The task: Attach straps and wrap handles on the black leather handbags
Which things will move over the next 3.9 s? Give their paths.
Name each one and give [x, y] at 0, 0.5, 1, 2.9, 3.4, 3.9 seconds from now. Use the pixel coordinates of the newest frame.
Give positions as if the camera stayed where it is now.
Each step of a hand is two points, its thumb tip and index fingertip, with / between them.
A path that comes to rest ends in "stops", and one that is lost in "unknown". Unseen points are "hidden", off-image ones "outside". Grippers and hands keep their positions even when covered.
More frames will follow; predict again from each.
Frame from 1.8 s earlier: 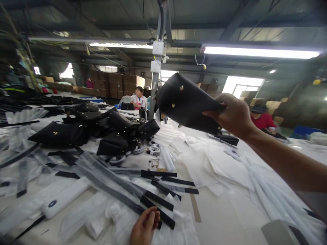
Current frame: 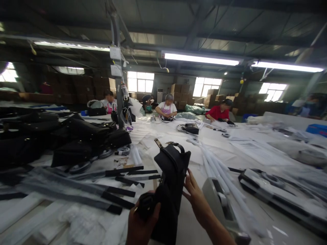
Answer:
black leather handbag: [168, 191] [173, 196] [173, 199] [175, 213] [171, 198] [171, 198]
sleeved black strap: hidden hidden hidden hidden [81, 198] [99, 168]
left hand: [158, 203]/[155, 196] [190, 236]/[184, 206] [181, 237]/[173, 207] [140, 194]/[142, 186] [103, 198]/[108, 193] [105, 165]/[108, 160]
right hand: [189, 175]/[187, 169] [184, 191]/[187, 175] [180, 208]/[179, 197] unknown

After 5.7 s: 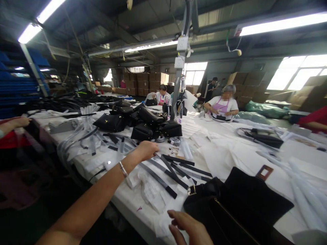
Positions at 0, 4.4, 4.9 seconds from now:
bunch of sleeved black straps: [148, 160] [154, 155] [151, 147]
left hand: [156, 155]/[158, 156] [162, 162]/[162, 160] [164, 150]/[163, 148]

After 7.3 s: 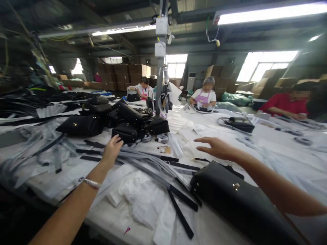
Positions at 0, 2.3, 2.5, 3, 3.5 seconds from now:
black leather handbag: [238, 201] hidden outside outside outside
left hand: [127, 137]/[125, 134] [175, 194]/[183, 196] [182, 199]/[189, 191] [217, 209]/[222, 208] [232, 242]/[233, 219]

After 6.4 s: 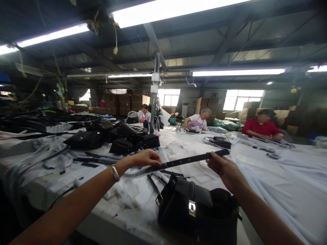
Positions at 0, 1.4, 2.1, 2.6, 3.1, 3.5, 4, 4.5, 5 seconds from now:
black leather handbag: [197, 210] [202, 215] [201, 223] [201, 226] [202, 227] [199, 226] [202, 229] [198, 229] [194, 229]
sleeved black strap: [158, 167] [199, 196] [211, 198] [216, 208] [166, 198] [163, 203] [168, 199] [219, 215] [219, 219]
left hand: [162, 166]/[162, 166] [234, 195]/[236, 189] [230, 204]/[223, 203] [230, 210]/[221, 204] [227, 212]/[219, 208] [224, 212]/[217, 208] [219, 208]/[219, 208] [227, 232]/[230, 218] [222, 228]/[226, 219]
right hand: [209, 153]/[209, 154] [241, 208]/[234, 194] [225, 215]/[228, 209] [221, 215]/[225, 208] [221, 217]/[224, 209] [217, 214]/[221, 204] [220, 217]/[222, 209] [225, 223]/[224, 215] [229, 222]/[223, 224]

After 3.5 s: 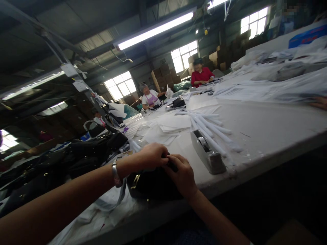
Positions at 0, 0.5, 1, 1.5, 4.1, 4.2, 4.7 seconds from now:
black leather handbag: [153, 184] [154, 185] [154, 186] [150, 189] [139, 178] [139, 178] [156, 182]
sleeved black strap: [123, 191] [127, 184] [172, 162] [172, 165] [139, 177] [139, 177] [181, 167]
left hand: [168, 160]/[165, 161] [163, 161]/[165, 160] [169, 173]/[172, 161] [167, 173]/[170, 164] [70, 187]/[75, 181] [81, 182]/[87, 175] [162, 164]/[168, 158]
right hand: [165, 165]/[165, 157] [166, 166]/[166, 159] [171, 167]/[170, 161] [168, 166]/[170, 168] [175, 174]/[175, 152] [177, 175]/[176, 157] [186, 170]/[187, 169]

